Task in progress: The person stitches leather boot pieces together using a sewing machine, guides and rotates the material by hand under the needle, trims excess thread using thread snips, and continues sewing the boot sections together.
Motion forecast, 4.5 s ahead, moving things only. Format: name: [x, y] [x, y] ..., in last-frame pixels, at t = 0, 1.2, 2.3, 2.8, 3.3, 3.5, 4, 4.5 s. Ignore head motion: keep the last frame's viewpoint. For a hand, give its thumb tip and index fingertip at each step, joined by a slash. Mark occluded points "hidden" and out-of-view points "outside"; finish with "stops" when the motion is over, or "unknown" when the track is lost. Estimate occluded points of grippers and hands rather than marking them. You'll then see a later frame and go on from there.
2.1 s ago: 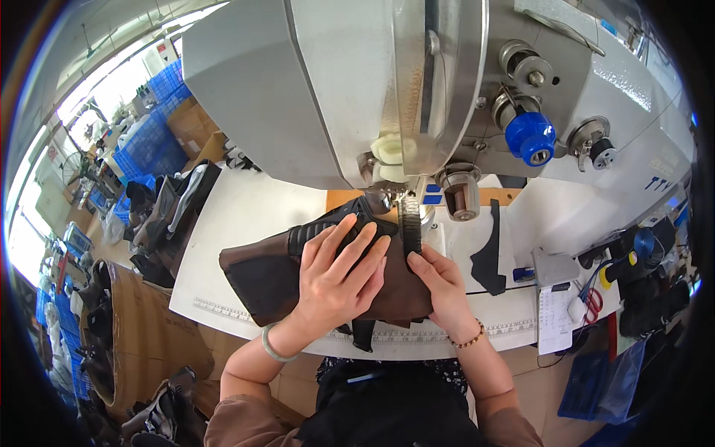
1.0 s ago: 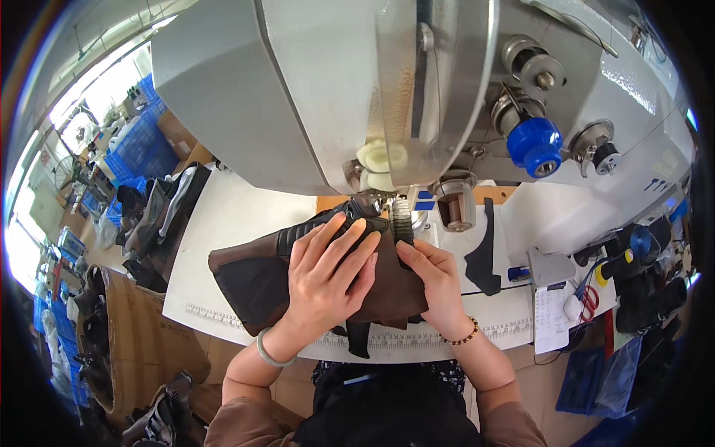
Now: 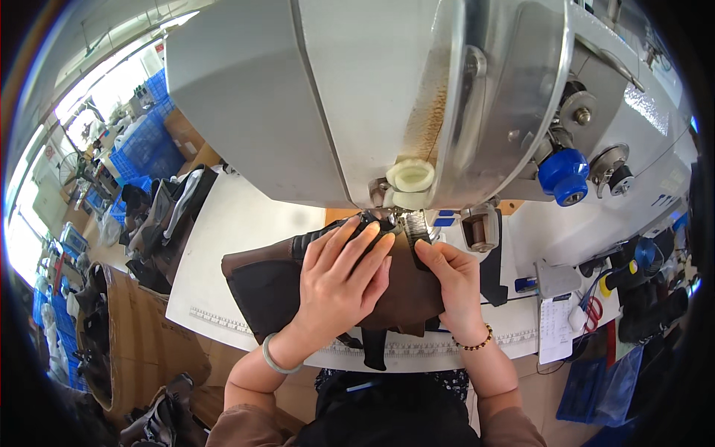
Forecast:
brown and black leather boot upper: [333, 285] [334, 278] [332, 276] [335, 272] [333, 273] [333, 272] [331, 271] [331, 258]
left hand: [379, 259]/[386, 240] [377, 249]/[379, 239] [371, 261]/[380, 243] [371, 263]/[378, 241] [388, 282]/[401, 256] [386, 282]/[399, 257] [383, 284]/[400, 260] [378, 269]/[397, 250]
right hand: [424, 250]/[411, 250] [422, 250]/[411, 256] [413, 261]/[405, 255] [413, 315]/[407, 268] [414, 285]/[405, 263] [421, 283]/[410, 262] [416, 275]/[405, 274] [415, 261]/[405, 268]

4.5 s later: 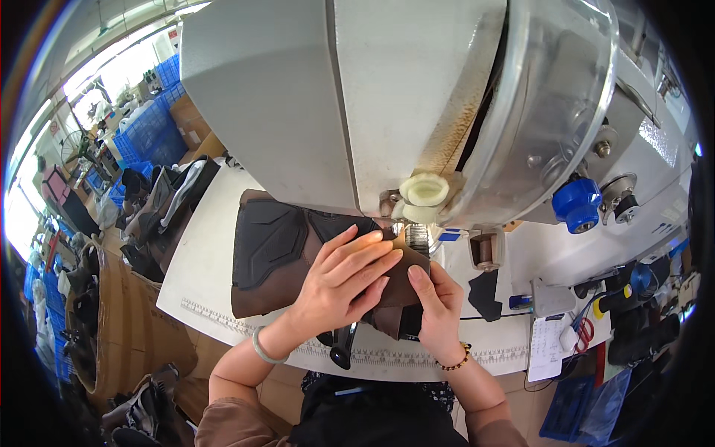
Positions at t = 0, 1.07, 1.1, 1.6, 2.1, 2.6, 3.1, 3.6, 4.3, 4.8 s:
brown and black leather boot upper: [330, 263] [326, 238] [326, 238] [327, 233] [333, 228] [343, 230] [345, 227] [344, 228] [313, 233] [313, 253]
left hand: [376, 277]/[398, 259] [384, 295]/[398, 256] [389, 299]/[400, 257] [399, 300]/[402, 252] [382, 272]/[392, 259] [374, 261]/[381, 254] [372, 253]/[379, 247] [367, 252]/[379, 240] [352, 275]/[386, 244] [381, 292]/[393, 246]
right hand: [414, 271]/[403, 277] [415, 265]/[394, 272] [415, 266]/[393, 274] [361, 328]/[365, 290] [442, 252]/[436, 243] [446, 260]/[434, 244] [446, 255]/[434, 237] [447, 250]/[436, 229] [442, 225]/[442, 211] [418, 232]/[413, 222]

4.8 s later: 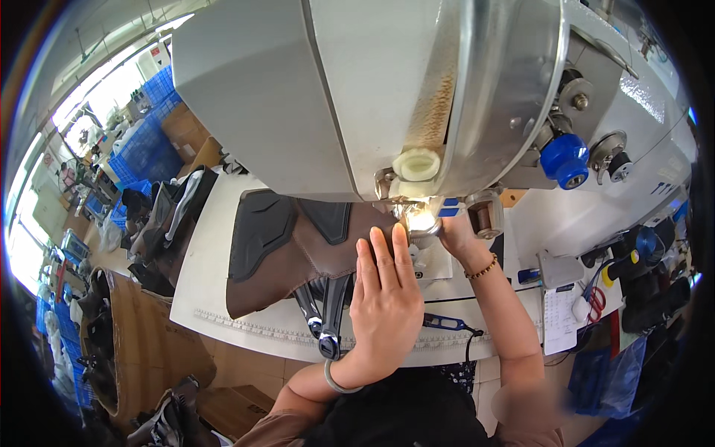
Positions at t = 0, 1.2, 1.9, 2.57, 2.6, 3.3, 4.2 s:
brown and black leather boot upper: [316, 246] [318, 253] [314, 250] [312, 246] [313, 246] [320, 265] [331, 293]
left hand: [387, 277]/[393, 230] [381, 258]/[392, 245] [378, 258]/[391, 249] [377, 241]/[387, 229] [376, 238]/[386, 228] [393, 251]/[381, 231] [393, 254]/[371, 220]
right hand: [418, 215]/[411, 205] [391, 272]/[388, 264] [378, 298]/[387, 283] [383, 280]/[386, 276] [383, 278]/[386, 275] [400, 266]/[400, 273] [427, 246]/[418, 249]

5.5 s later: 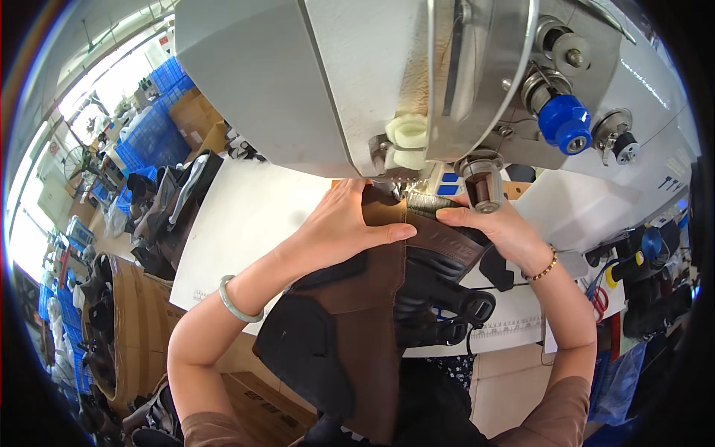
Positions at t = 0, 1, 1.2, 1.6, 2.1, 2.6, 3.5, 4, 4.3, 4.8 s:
brown and black leather boot upper: [363, 296] [370, 292] [367, 289] [372, 286] [352, 284] [332, 263] [325, 229] [333, 229] [329, 229] [326, 224]
left hand: [409, 234]/[371, 175] [412, 224]/[372, 157] [381, 215]/[367, 166] [362, 187]/[369, 171] [331, 184]/[329, 167] [272, 332]/[266, 304] [189, 242]/[188, 236] [392, 277]/[396, 229] [393, 250]/[408, 220] [383, 254]/[402, 222]
right hand: [442, 212]/[442, 221] [442, 210]/[435, 207] [438, 211]/[435, 206] [439, 212]/[434, 208] [438, 210]/[439, 213] [435, 220]/[434, 230] [422, 233]/[419, 239] [409, 282]/[403, 262] [404, 266]/[402, 250] [398, 269]/[395, 255]

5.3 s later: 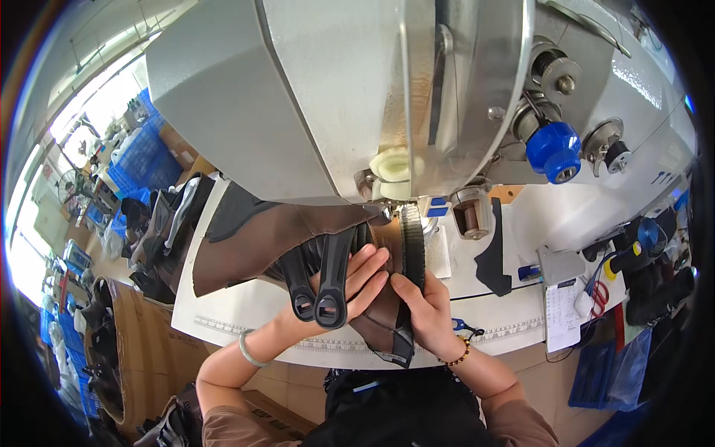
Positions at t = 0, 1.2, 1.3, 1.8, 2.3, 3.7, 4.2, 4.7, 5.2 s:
brown and black leather boot upper: [318, 248] [319, 248] [318, 245] [317, 242] [317, 248] [318, 237] [317, 241] [317, 236] [315, 234]
left hand: [355, 289]/[380, 275] [355, 298]/[384, 255] [353, 296]/[383, 254] [345, 296]/[382, 250] [346, 289]/[385, 244] [347, 280]/[391, 237] [356, 279]/[391, 239] [346, 271]/[388, 242] [342, 262]/[387, 234]
right hand: [398, 276]/[387, 266] [400, 263]/[398, 255] [398, 263]/[398, 255] [396, 255]/[400, 247] [394, 278]/[393, 265] [407, 250]/[395, 254] [400, 260]/[396, 277] [409, 249]/[400, 249] [422, 248]/[404, 251]

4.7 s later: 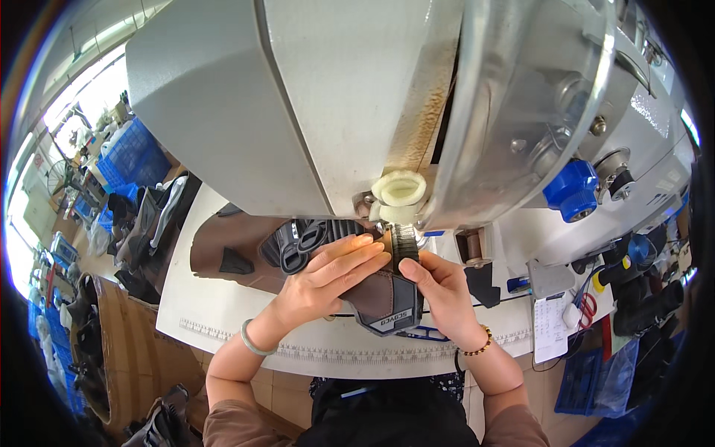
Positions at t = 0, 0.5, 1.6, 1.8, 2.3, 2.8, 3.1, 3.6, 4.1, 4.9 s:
brown and black leather boot upper: [307, 248] [305, 246] [301, 240] [300, 240] [309, 245] [308, 245] [308, 244] [309, 244] [309, 240] [352, 242]
left hand: [336, 284]/[381, 258] [332, 275]/[380, 250] [333, 261]/[377, 252] [329, 269]/[376, 253] [371, 256]/[393, 253] [386, 270]/[382, 262] [389, 262]/[386, 258] [394, 260]/[392, 263] [394, 250]/[391, 251] [376, 245]/[378, 246]
right hand: [402, 265]/[393, 265] [415, 265]/[396, 267] [439, 194]/[421, 180] [422, 191]/[403, 186] [420, 187]/[402, 187] [429, 188]/[417, 176] [419, 202]/[413, 178] [434, 199]/[424, 184] [448, 195]/[434, 175] [426, 205]/[418, 201]

